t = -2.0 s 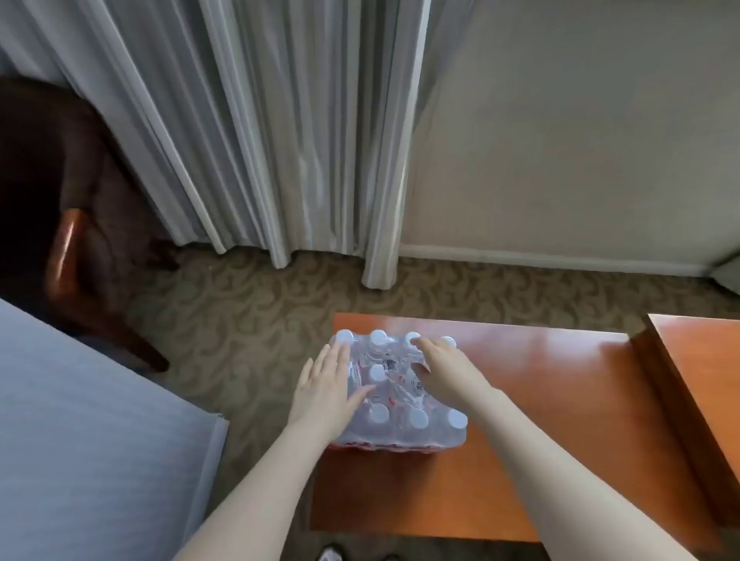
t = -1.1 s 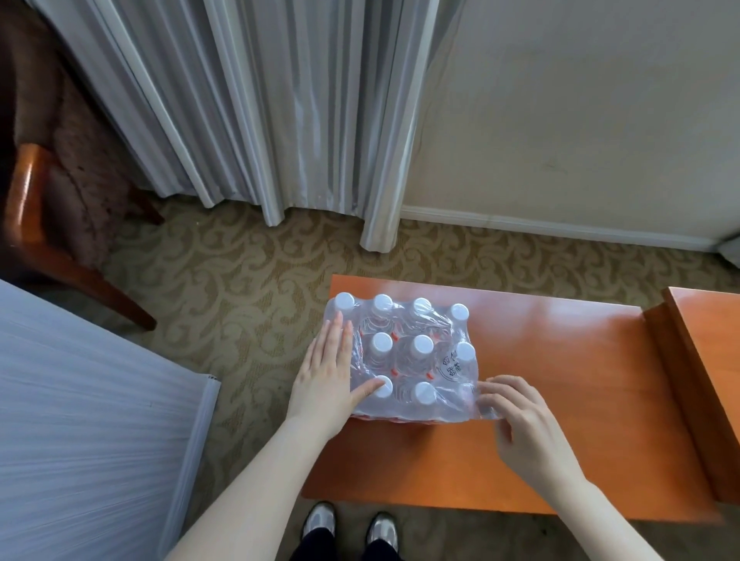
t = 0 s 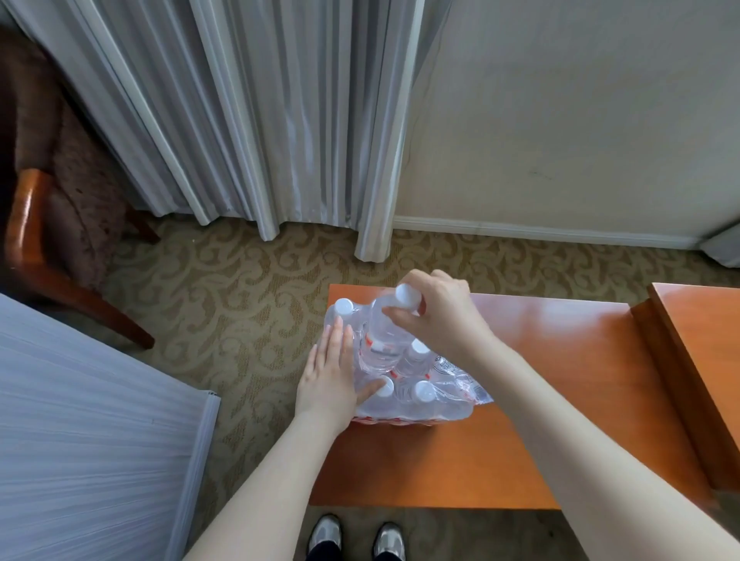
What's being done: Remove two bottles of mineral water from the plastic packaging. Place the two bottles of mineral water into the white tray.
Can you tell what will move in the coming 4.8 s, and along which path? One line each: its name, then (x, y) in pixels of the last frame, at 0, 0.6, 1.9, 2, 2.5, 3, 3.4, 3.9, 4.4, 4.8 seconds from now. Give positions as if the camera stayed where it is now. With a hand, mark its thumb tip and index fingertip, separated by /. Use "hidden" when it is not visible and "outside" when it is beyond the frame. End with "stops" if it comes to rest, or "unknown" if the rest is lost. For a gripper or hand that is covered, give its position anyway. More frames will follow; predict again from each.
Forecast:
clear water bottle with white cap: (387, 332) (423, 324) (358, 310) (359, 311) (384, 273) (660, 253) outside hidden hidden hidden
clear water bottle with white cap: (417, 355) hidden (407, 350) (416, 348) (497, 279) outside hidden hidden hidden hidden
left hand: (385, 375)/(341, 321) (469, 294)/(463, 249) (395, 272)/(383, 270) (398, 273)/(386, 270) (431, 219)/(415, 227) outside/(687, 194) outside unknown
right hand: (385, 307)/(403, 297) (411, 270)/(443, 261) (407, 351)/(428, 349) (413, 342)/(439, 345) (507, 220)/(505, 220) outside unknown

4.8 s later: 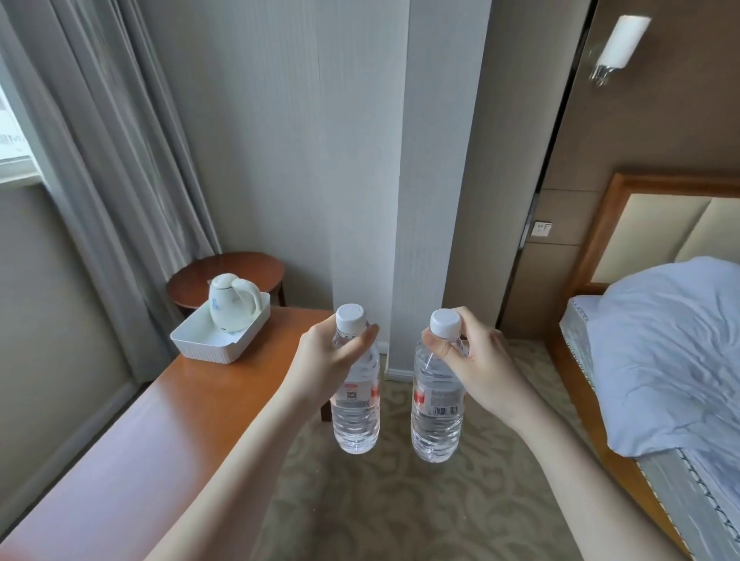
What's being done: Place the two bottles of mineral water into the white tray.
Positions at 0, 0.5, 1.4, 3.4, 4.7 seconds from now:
clear water bottle with white cap: (355, 384) (355, 282) (283, 301) (250, 288) (189, 311)
clear water bottle with white cap: (438, 390) (397, 260) (295, 285) (259, 270) (197, 298)
left hand: (372, 326)/(362, 341) (361, 250)/(356, 261) (288, 288)/(278, 291) (239, 277)/(230, 285) (181, 298)/(166, 303)
right hand: (426, 333)/(435, 334) (381, 236)/(385, 239) (287, 285)/(283, 281) (250, 272)/(251, 262) (188, 299)/(181, 290)

